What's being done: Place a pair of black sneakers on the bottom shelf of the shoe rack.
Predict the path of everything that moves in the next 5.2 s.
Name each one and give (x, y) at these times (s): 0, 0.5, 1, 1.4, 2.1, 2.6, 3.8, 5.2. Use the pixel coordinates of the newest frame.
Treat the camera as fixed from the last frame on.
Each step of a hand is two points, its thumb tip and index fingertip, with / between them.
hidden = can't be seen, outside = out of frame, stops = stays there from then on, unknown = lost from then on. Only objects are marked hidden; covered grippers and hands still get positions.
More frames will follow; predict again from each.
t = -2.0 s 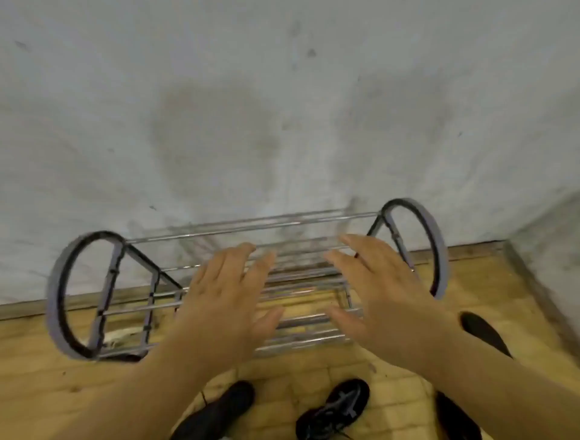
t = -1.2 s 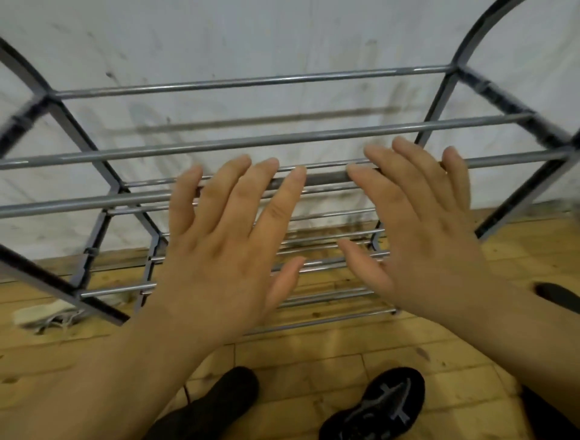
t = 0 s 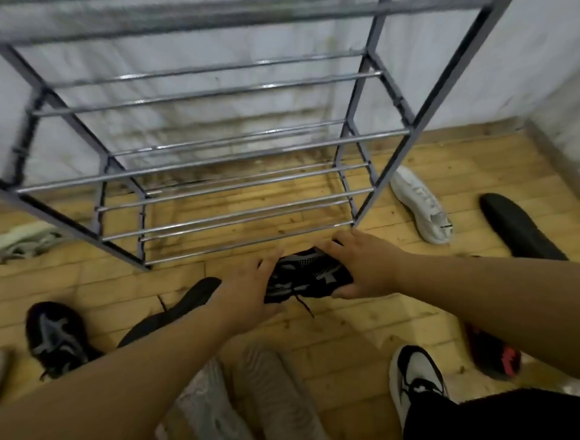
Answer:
black sneaker with grey pattern: (306, 275) outside outside (150, 405) (155, 291) (166, 296) (168, 298) (177, 232)
black sneaker with grey pattern: (60, 340) (60, 340) (60, 340) (60, 340) (62, 346) (72, 369) (78, 364) (99, 349)
left hand: (287, 304)/(282, 243) outside/(91, 197) outside/(20, 292) outside (85, 382)/(80, 349) (86, 410)/(95, 374) (108, 402)/(72, 367) (120, 381)/(83, 345)
right hand: (330, 292)/(313, 236) outside/(313, 165) outside/(202, 309) (195, 424)/(175, 314) (139, 357)/(123, 322) (135, 341)/(126, 304) (180, 361)/(166, 317) (179, 296)/(176, 256)

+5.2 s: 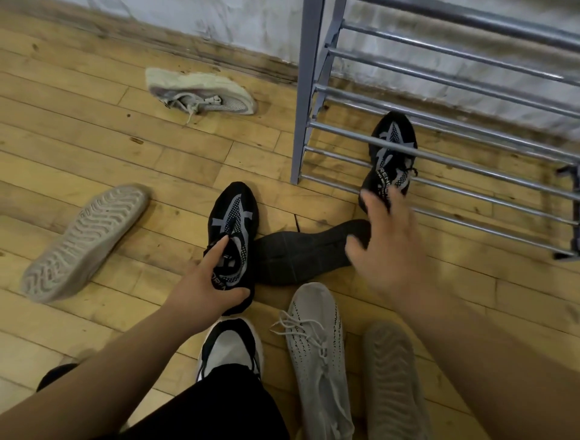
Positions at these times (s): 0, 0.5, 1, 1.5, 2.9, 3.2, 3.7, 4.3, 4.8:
black sneaker with grey pattern: (391, 161) (391, 166) (391, 166) (391, 166) (399, 157) (401, 156) (383, 147) stops
black sneaker with grey pattern: (232, 243) (306, 276) (326, 190) (329, 184) (359, 132) (354, 130) (348, 130) (341, 130) (340, 130)
left hand: (249, 290)/(225, 232) (313, 335)/(293, 248) (283, 300)/(272, 226) (308, 258)/(299, 187) (319, 187)/(341, 159) (321, 179)/(344, 145) (305, 218)/(334, 176) (299, 221)/(328, 177) (302, 224)/(329, 177)
right hand: (346, 237)/(364, 189) (311, 289)/(321, 245) (322, 206)/(339, 170) (329, 205)/(342, 172) (365, 205)/(383, 164) (366, 205)/(384, 163) (346, 191)/(370, 150) stops

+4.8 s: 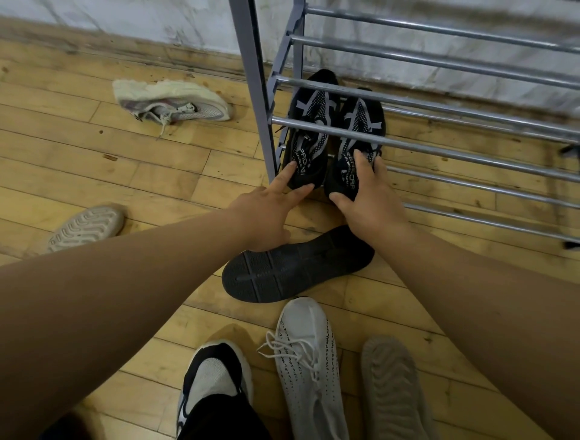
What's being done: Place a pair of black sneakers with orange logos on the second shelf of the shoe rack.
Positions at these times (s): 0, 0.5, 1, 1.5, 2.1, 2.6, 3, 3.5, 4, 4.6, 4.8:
black sneaker with orange logos: (298, 266) (307, 266) (292, 262) (225, 271) outside outside hidden hidden outside outside outside
left hand: (287, 233)/(312, 180) (273, 310)/(285, 245) (230, 239)/(227, 215) (171, 296)/(164, 254) outside outside unknown
right hand: (333, 192)/(358, 150) (343, 282)/(334, 226) (348, 230)/(354, 218) (269, 216)/(253, 199) unknown

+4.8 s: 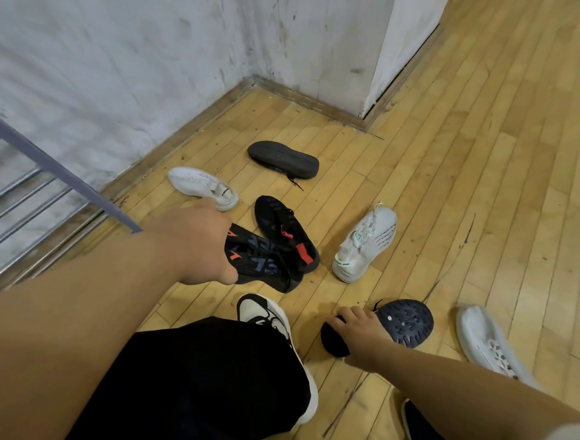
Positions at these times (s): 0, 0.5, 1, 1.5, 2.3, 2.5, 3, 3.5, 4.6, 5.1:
black sneaker with orange logos: (259, 259) (256, 235) (267, 203) (222, 179) (222, 177) (209, 206) (206, 215) (145, 224) (47, 250) outside
black sneaker with orange logos: (284, 160) (284, 160) (284, 160) (284, 160) (297, 138) (276, 181) (279, 180) (275, 182) (220, 195) outside
black sneaker with green stripes: (378, 328) (363, 295) (349, 312) (349, 312) (349, 312) (349, 312) (349, 312) (349, 312) hidden hidden
left hand: (238, 276)/(225, 245) (238, 258)/(223, 222) (244, 226)/(229, 197) (217, 197)/(199, 177) (223, 195)/(208, 183) (201, 199)/(186, 189) (189, 209)/(189, 196) (112, 196)/(103, 184) outside unknown
right hand: (346, 365)/(326, 318) (412, 294)/(393, 229) (315, 243)/(316, 190) (301, 184)/(306, 169) (290, 152)/(288, 132) (288, 185)/(283, 179) (252, 205)/(254, 179) (244, 183)/(236, 169) (191, 174)/(174, 160) unknown

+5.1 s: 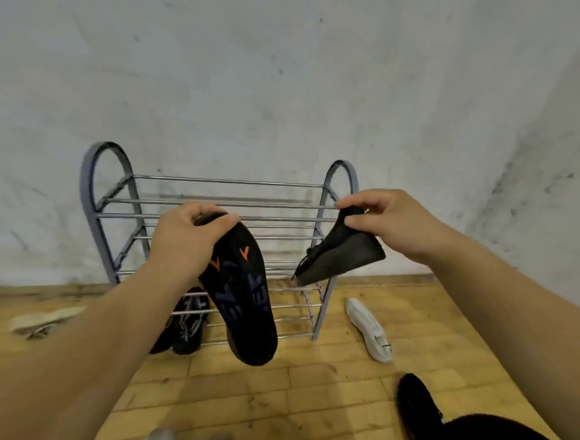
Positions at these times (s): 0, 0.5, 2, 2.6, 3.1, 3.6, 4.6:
black sneaker with orange logos: (237, 290) (209, 251) (327, 237) (311, 221) (307, 223) (314, 217) (252, 330)
black sneaker with orange logos: (341, 252) (266, 209) (263, 202) (264, 204) (264, 205) (259, 209) (161, 337)
left hand: (235, 209)/(231, 212) (167, 171)/(166, 177) (260, 198)/(243, 177) (259, 213)/(255, 190) (265, 211)/(255, 193) (256, 226)/(251, 198) (130, 360)/(153, 317)
right hand: (347, 218)/(336, 207) (279, 201)/(271, 189) (329, 218)/(336, 197) (324, 207)/(323, 201) (311, 235)/(316, 206) (321, 227)/(323, 206) (265, 335)/(253, 310)

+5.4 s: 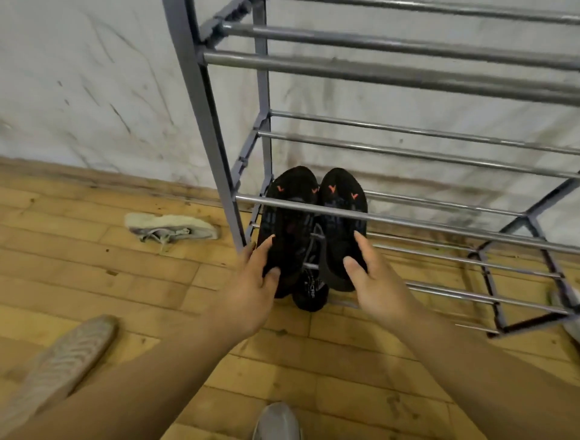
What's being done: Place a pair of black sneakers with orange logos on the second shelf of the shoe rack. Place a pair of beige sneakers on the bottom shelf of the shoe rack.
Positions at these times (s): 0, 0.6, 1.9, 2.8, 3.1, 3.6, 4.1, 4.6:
black sneaker with orange logos: (288, 230) (286, 219) stops
beige sneaker: outside outside (323, 389) (338, 398) outside outside outside outside
white knit sneaker: (276, 424) (276, 424) (262, 419) outside stops
left hand: (279, 261)/(273, 230) (284, 273)/(263, 226) (247, 379)/(241, 344) (288, 407)/(285, 343) outside/(556, 358) unknown
right hand: (344, 254)/(356, 226) (323, 279)/(346, 230) outside/(316, 397) (357, 408)/(344, 365) outside unknown

